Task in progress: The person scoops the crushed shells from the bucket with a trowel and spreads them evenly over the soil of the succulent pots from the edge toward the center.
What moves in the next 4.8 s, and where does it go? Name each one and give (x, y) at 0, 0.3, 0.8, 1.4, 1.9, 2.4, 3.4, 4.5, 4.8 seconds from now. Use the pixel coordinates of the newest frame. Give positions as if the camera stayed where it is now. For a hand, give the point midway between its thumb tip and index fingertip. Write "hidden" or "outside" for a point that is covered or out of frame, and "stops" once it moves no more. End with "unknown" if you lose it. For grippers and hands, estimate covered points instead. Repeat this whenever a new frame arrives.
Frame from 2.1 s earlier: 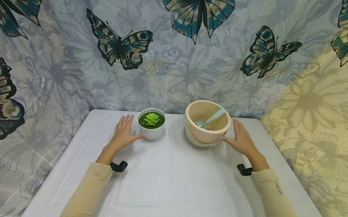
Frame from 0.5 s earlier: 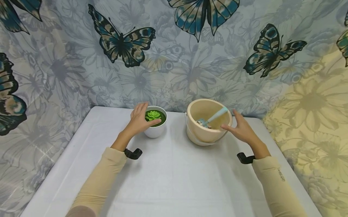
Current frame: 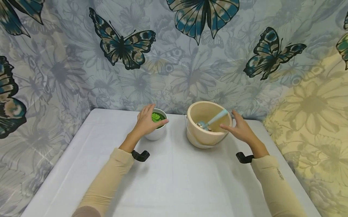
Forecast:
left hand: (166, 111) (173, 111) (186, 113) (193, 117) (197, 116) stops
right hand: (233, 117) (230, 115) (229, 113) (227, 113) (226, 111) (222, 107) (217, 112) (216, 107) (216, 108)

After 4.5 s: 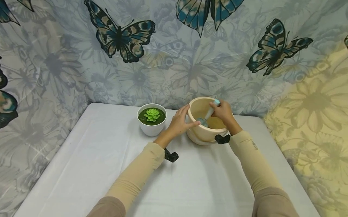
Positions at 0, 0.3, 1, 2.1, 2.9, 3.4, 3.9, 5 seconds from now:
light blue plastic trowel: (209, 115) (209, 114) (206, 114) (208, 114) (213, 112) (214, 109) (219, 108) (221, 107)
scoop of crushed shells: hidden hidden hidden hidden (199, 116) (199, 114) (203, 110) (204, 111)
right hand: (217, 103) (217, 104) (213, 105) (219, 104) (229, 100) (232, 98) (240, 97) (242, 97)

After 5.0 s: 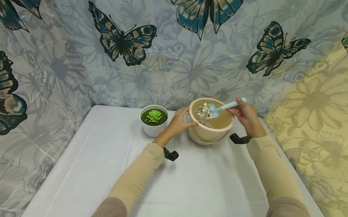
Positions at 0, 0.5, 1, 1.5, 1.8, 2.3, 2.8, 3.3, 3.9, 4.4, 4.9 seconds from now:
light blue plastic trowel: (221, 108) (221, 108) (220, 106) (215, 103) (211, 102) (204, 100) (195, 100) (183, 99) (174, 101) (170, 103) (169, 105)
scoop of crushed shells: (204, 112) (204, 111) (203, 110) (197, 107) (195, 106) (187, 105) (178, 104) (167, 103) (159, 106) (156, 110) (155, 113)
left hand: (199, 114) (199, 116) (197, 116) (191, 113) (187, 113) (179, 110) (171, 109) (164, 108) (157, 108) (154, 111) (152, 115)
right hand: (242, 98) (242, 97) (241, 95) (236, 91) (232, 90) (224, 89) (214, 88) (202, 87) (192, 89) (187, 91) (185, 92)

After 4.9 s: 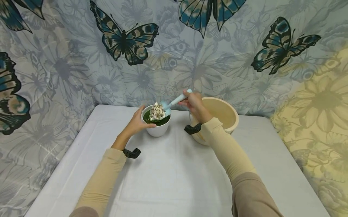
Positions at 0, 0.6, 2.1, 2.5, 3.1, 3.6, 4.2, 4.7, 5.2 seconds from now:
light blue plastic trowel: (171, 104) (170, 105) (164, 108) (164, 109) (163, 107) stops
scoop of crushed shells: (157, 113) (157, 116) (153, 118) (153, 119) (152, 118) stops
right hand: (188, 92) (185, 91) (178, 94) (178, 96) (176, 95) stops

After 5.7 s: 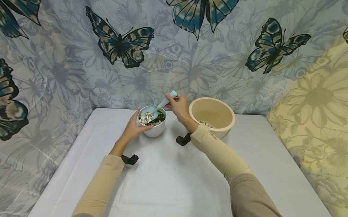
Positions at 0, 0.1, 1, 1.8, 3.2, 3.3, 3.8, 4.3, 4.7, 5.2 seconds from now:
light blue plastic trowel: (159, 107) (159, 107) (157, 105) (156, 104) (156, 104) (156, 104) (156, 104) (155, 103) stops
right hand: (171, 95) (171, 95) (168, 95) (167, 94) (167, 93) (168, 93) (167, 93) (165, 92) (163, 91) (161, 90)

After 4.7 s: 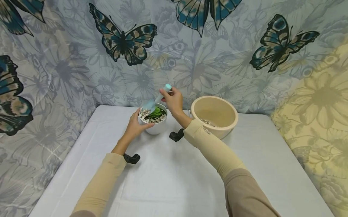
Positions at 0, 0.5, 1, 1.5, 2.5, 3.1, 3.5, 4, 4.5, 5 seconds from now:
light blue plastic trowel: (156, 100) (155, 99) (154, 99) (154, 98) (161, 98) (172, 94) (184, 92) (210, 92) (220, 98) (219, 106)
left hand: (150, 115) (150, 114) (150, 115) (150, 115) (150, 114) (149, 115) (151, 107) (173, 104) (191, 110) (200, 115)
right hand: (165, 89) (164, 88) (162, 88) (161, 87) (174, 86) (189, 81) (203, 79) (230, 78) (235, 86) (228, 96)

